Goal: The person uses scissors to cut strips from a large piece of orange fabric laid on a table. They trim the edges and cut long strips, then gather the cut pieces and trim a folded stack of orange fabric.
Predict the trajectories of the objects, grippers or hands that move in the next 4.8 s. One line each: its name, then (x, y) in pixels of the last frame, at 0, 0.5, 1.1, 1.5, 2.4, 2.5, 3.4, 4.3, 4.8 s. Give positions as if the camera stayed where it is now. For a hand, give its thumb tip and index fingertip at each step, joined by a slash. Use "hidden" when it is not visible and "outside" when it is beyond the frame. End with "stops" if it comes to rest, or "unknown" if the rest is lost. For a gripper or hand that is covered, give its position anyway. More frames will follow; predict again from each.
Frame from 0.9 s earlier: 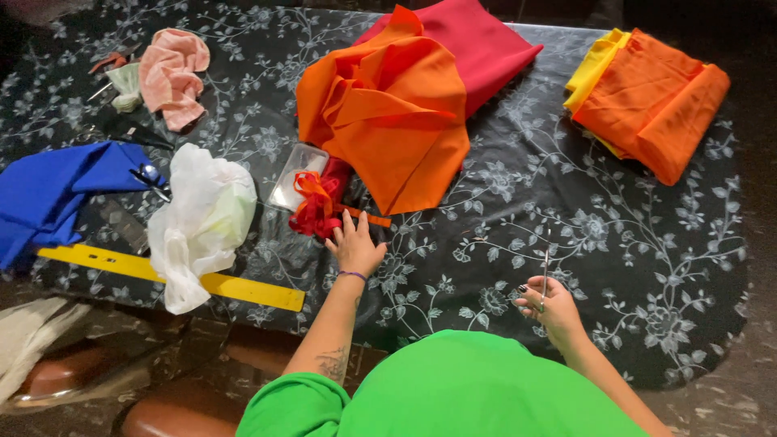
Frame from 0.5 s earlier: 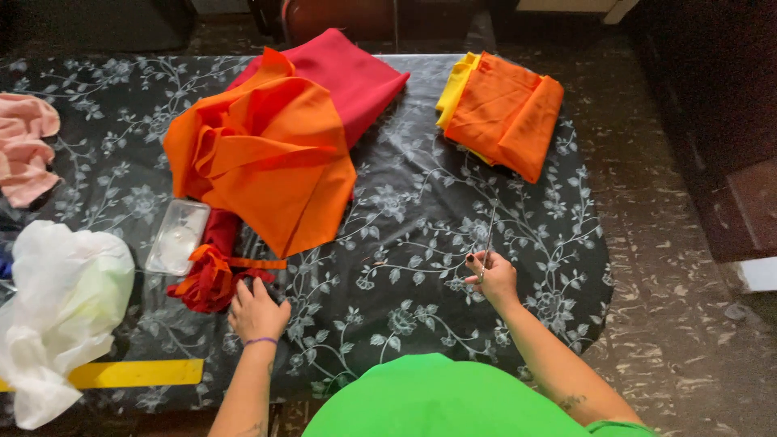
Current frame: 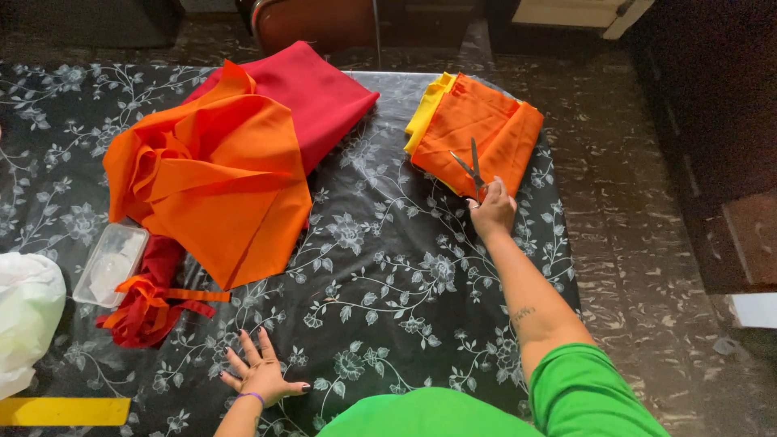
metal scissors: (476, 176) (476, 169) (460, 238) (436, 229) (452, 295) (460, 296) (443, 126) (466, 292) (581, 132)
large orange fabric piece: (478, 136) (467, 144) (389, 277) (372, 283) (399, 385) (398, 378) (444, 279) (473, 278) (418, 261)
left hand: (308, 386)/(258, 329) (308, 383)/(260, 328) (308, 383)/(259, 326) (309, 383)/(261, 327) (411, 304)/(413, 298) (401, 304)/(396, 307) (323, 340)/(321, 344) (419, 383)/(416, 381) (229, 206)/(206, 210)
right hand: (469, 200)/(487, 187) (478, 198)/(482, 194) (442, 262)/(462, 261) (420, 256)/(437, 256) (429, 345)/(439, 318) (434, 336)/(448, 307) (438, 189)/(456, 165) (443, 319)/(459, 313) (583, 160)/(577, 167)

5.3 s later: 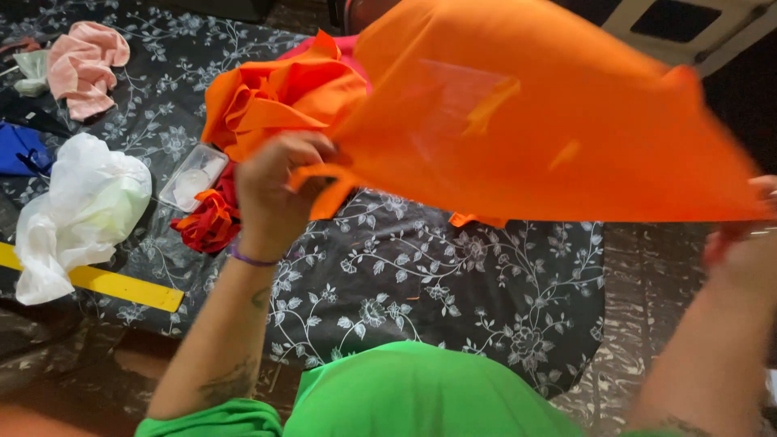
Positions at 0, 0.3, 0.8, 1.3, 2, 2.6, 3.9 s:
metal scissors: (765, 228) (639, 237) (572, 275) (514, 275) (496, 239) (477, 287) (376, 346)
large orange fabric piece: (522, 121) (479, 181) (479, 220) (477, 229) (479, 212) (483, 219) (473, 236)
left hand: (332, 161)/(319, 169) (349, 244)/(354, 238) (347, 305)/(356, 302) (366, 261)/(369, 244) (380, 156)/(382, 131) (361, 288)/(356, 280) (370, 324)/(368, 323)
right hand: (720, 200)/(740, 207) (604, 257)/(612, 249) (568, 307)/(564, 298) (511, 307)/(519, 290) (480, 265)/(503, 240) (459, 314)/(468, 298) (366, 362)/(362, 363)

